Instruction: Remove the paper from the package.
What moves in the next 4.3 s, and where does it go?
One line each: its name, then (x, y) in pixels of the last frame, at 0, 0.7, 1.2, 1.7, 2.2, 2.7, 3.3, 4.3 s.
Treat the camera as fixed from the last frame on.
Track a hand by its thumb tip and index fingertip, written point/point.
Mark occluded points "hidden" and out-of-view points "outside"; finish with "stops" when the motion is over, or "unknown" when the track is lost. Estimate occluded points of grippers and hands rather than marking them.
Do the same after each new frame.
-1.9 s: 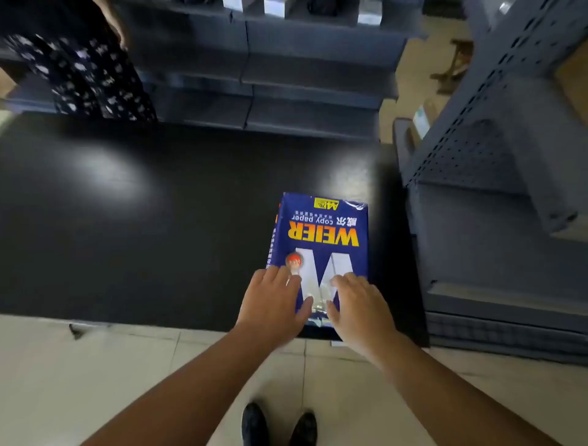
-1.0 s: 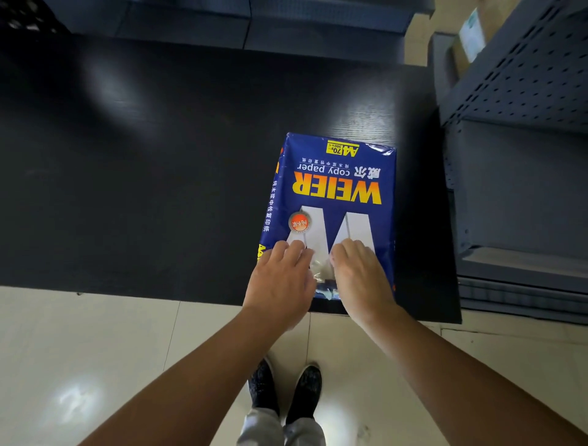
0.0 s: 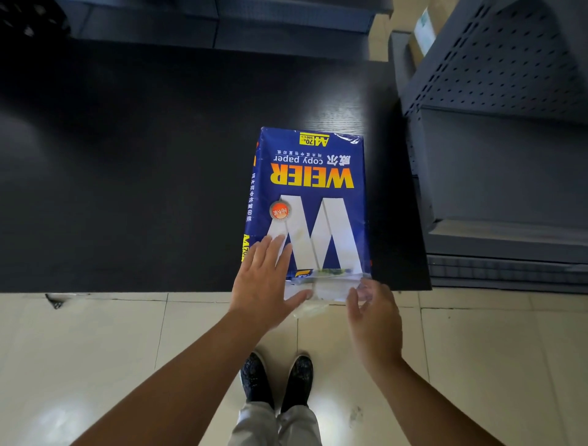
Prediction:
stack of white paper sheets: hidden hidden hidden hidden hidden hidden (322, 280) (314, 304)
left hand: (312, 289)/(288, 242) (310, 289)/(289, 242) (308, 292)/(286, 245) (305, 294)/(280, 248) (304, 294)/(281, 248) (303, 295)/(283, 250) (302, 295)/(282, 249) (282, 295)/(245, 268)
right hand: (353, 290)/(360, 281) (355, 276)/(365, 278) (344, 272)/(354, 273) (341, 278)/(352, 276) (338, 276)/(360, 271) (342, 275)/(359, 274) (341, 277)/(355, 273) (361, 328)/(355, 311)

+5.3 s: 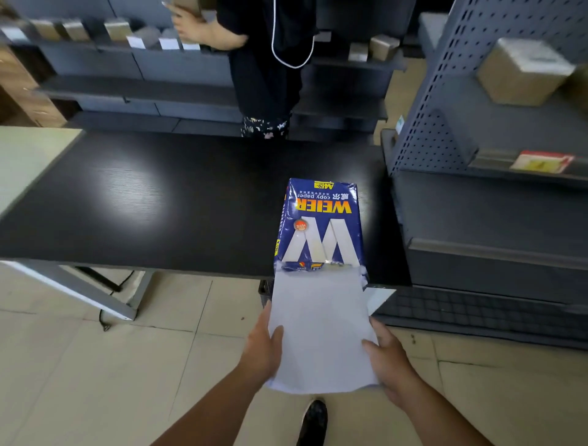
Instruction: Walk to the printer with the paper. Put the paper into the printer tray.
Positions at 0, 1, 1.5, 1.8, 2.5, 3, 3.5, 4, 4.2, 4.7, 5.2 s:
stack of white paper sheets: (322, 333) outside outside outside outside outside outside outside outside outside outside
left hand: (279, 328)/(273, 301) outside outside outside outside outside outside outside outside outside outside
right hand: (367, 347)/(360, 319) outside outside outside outside outside outside outside outside outside outside

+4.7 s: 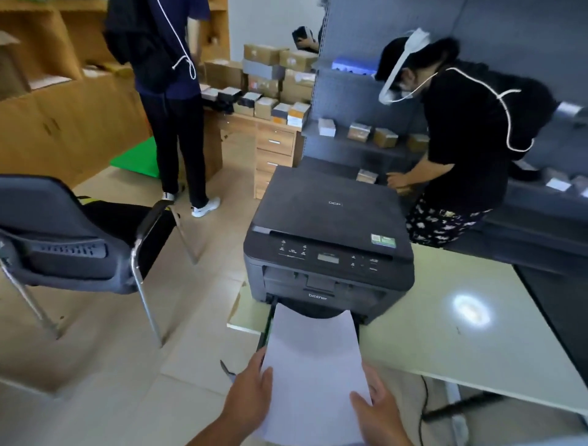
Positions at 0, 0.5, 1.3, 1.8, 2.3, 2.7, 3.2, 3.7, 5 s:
stack of white paper sheets: (314, 375) (311, 376) (318, 353) (309, 336) (312, 335) (312, 336) (312, 336) (312, 336) hidden
printer paper tray with green guides: (312, 349) (312, 349) (312, 349) (308, 354) (309, 359) (308, 357) (308, 358) (309, 355) (311, 320)
left hand: (270, 369)/(270, 348) (270, 361)/(268, 342) (285, 344)/(280, 324) (263, 343)/(262, 342) (276, 338)/(275, 328) (279, 333)/(270, 316) (278, 332)/(270, 322) (288, 345)/(278, 328) (301, 347)/(301, 324)
right hand: (354, 401)/(358, 373) (348, 402)/(356, 376) (352, 369)/(357, 341) (342, 334)/(350, 315) (346, 343)/(364, 335) (353, 359)/(354, 358) (352, 359)/(351, 357) (349, 355)/(353, 356) (322, 341)/(322, 318)

